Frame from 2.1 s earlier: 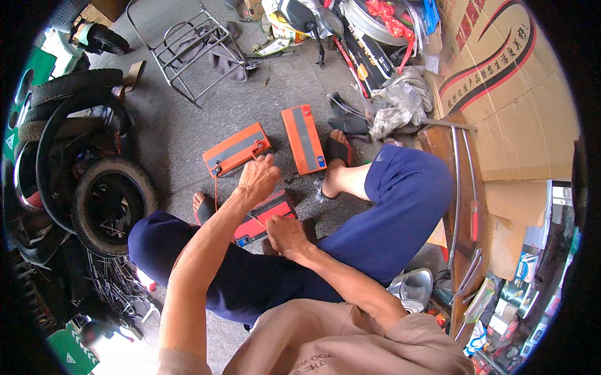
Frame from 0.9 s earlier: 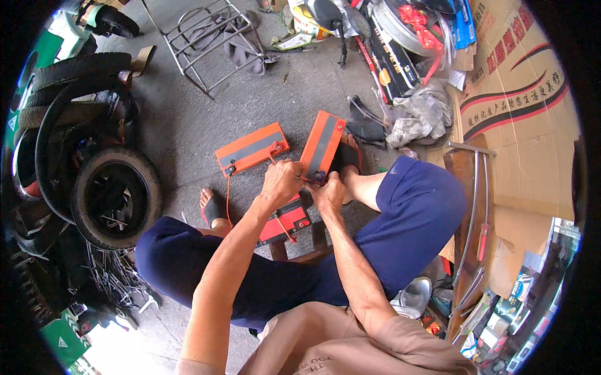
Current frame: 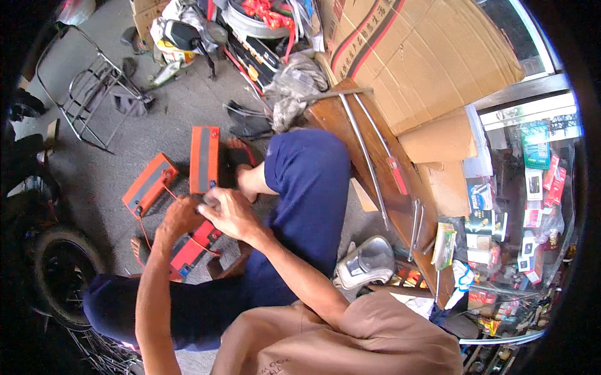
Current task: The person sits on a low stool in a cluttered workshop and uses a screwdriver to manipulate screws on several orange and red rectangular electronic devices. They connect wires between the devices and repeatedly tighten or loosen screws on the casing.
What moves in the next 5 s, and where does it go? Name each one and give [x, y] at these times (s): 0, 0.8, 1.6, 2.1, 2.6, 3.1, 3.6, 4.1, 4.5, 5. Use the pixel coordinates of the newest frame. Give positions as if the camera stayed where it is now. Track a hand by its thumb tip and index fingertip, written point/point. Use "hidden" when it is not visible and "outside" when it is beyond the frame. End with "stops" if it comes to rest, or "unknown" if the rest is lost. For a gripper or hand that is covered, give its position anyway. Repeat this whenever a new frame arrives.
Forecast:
red-handled screwdriver: [387, 152] [390, 146] [241, 189] [242, 195] [245, 195] hidden hidden hidden hidden hidden
left hand: [197, 215]/[197, 206] [206, 204]/[203, 204] [207, 214]/[211, 185] [212, 211]/[213, 184] [212, 210]/[214, 183] [209, 196]/[210, 184] [210, 188]/[211, 169] [217, 200]/[215, 178] [216, 167]/[213, 153] [216, 186]/[213, 182]
right hand: [198, 208]/[207, 204] [397, 173]/[401, 167] [250, 197]/[250, 186] [251, 201]/[251, 190] [255, 201]/[253, 190] [195, 164]/[209, 137] [196, 174]/[200, 162] [213, 173]/[221, 165] [209, 178]/[203, 172] [219, 186]/[213, 162]

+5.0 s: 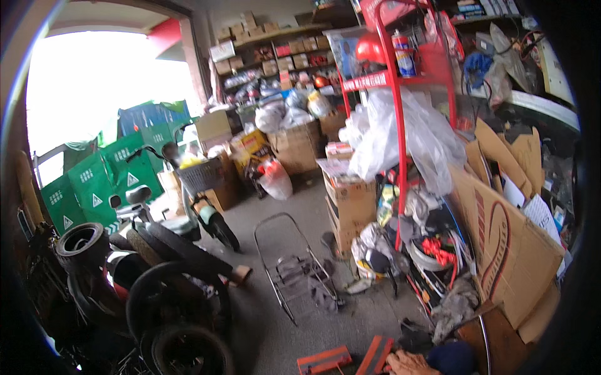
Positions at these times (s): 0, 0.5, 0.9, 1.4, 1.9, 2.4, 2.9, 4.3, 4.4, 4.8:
red-handled screwdriver: hidden [389, 364] [385, 365] [382, 363] [384, 362] [385, 362] [386, 360] [402, 350] [400, 350] [394, 353]
right hand: [385, 374]/[388, 360] [393, 365]/[398, 352] [385, 366]/[389, 355] [382, 365]/[389, 355] [379, 368]/[394, 357] [384, 360]/[394, 354] [385, 360]/[391, 351] [396, 347]/[405, 345] [394, 349]/[403, 345] [388, 354]/[398, 348]

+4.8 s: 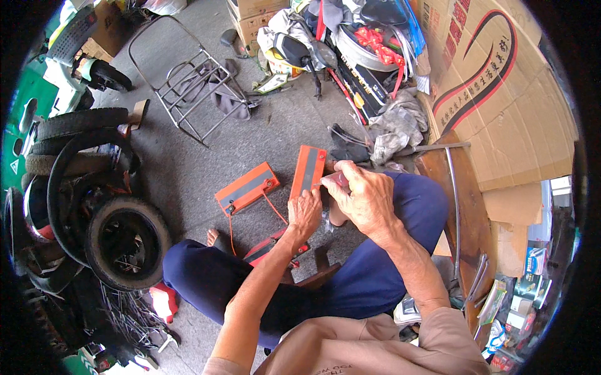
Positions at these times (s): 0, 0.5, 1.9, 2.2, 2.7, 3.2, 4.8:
red-handled screwdriver: [335, 180] [331, 186] [329, 187] [329, 184] [340, 193] [321, 210] [325, 215]
small terminal screw: hidden [311, 193] [310, 192] [299, 189] [281, 184] [301, 206] hidden
left hand: [313, 206]/[311, 198] [313, 205]/[312, 198] [312, 205]/[309, 201] [297, 201]/[291, 200] [280, 191]/[281, 185] [303, 212]/[304, 205] [267, 187]/[265, 166]
right hand: [326, 182]/[339, 172] [325, 189]/[337, 178] [326, 190]/[337, 181] [320, 187]/[334, 181] [320, 187]/[324, 190] [303, 206]/[306, 207] [313, 209]/[316, 210]

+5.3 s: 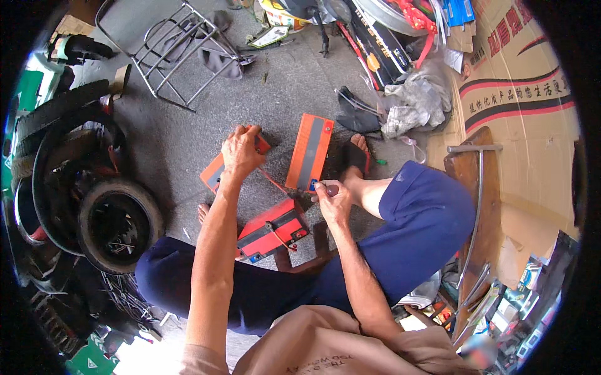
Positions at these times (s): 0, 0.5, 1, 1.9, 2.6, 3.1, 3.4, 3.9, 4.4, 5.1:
red-handled screwdriver: [332, 190] [330, 190] [328, 198] [323, 191] [326, 187] [321, 187] [314, 189] [309, 188] [314, 186] [318, 189]
short red connecting wire: [275, 183] [275, 183] [275, 183] [275, 183] [266, 183] [265, 182] [265, 182] [262, 184] stops
left hand: [260, 157]/[257, 128] [247, 147]/[217, 130] [323, 173]/[295, 126] [303, 162]/[295, 144] [296, 193]/[295, 185] [298, 192]/[297, 187] [297, 192]/[298, 187] [298, 195]/[299, 187] stops
right hand: [317, 183]/[318, 186] [316, 182]/[317, 186] [312, 192]/[314, 193] [311, 186]/[312, 189] [311, 182]/[311, 183] [304, 181]/[306, 181] [303, 188]/[307, 185] [300, 188]/[305, 183] [301, 185]/[307, 181] [304, 186]/[307, 184]

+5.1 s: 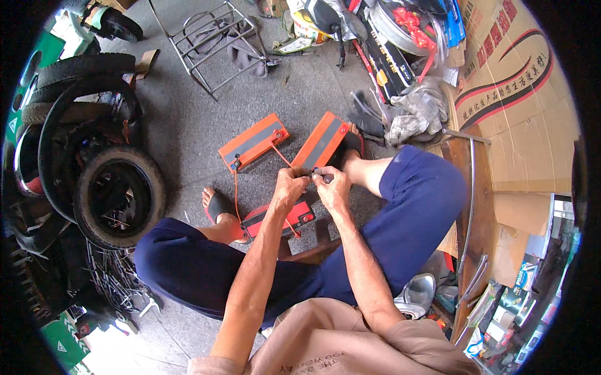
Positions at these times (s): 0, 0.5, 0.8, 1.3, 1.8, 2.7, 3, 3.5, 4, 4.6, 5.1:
red-handled screwdriver: [327, 178] [329, 177] [327, 176] [331, 190] [333, 184] [331, 186] hidden hidden hidden hidden hidden

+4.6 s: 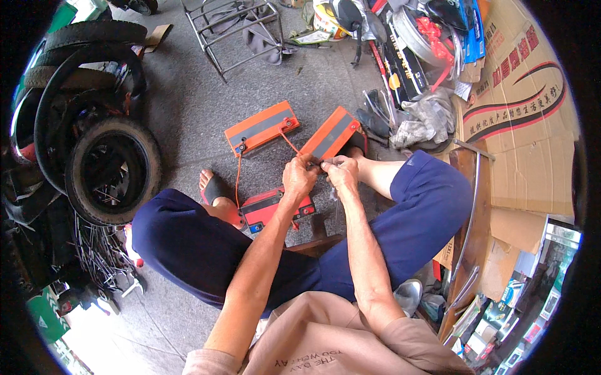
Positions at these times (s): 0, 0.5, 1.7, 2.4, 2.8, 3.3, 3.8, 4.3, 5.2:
red-handled screwdriver: hidden hidden [369, 172] [356, 168] [356, 167] [342, 156] [347, 157] [347, 159] [356, 155]
right hand: [322, 163]/[325, 163] [321, 164]/[325, 165] [379, 137]/[372, 143] [387, 141]/[376, 144] [383, 140]/[374, 143] [349, 160]/[349, 135] [348, 155]/[360, 141] [352, 156]/[360, 142] [359, 152]/[369, 141]

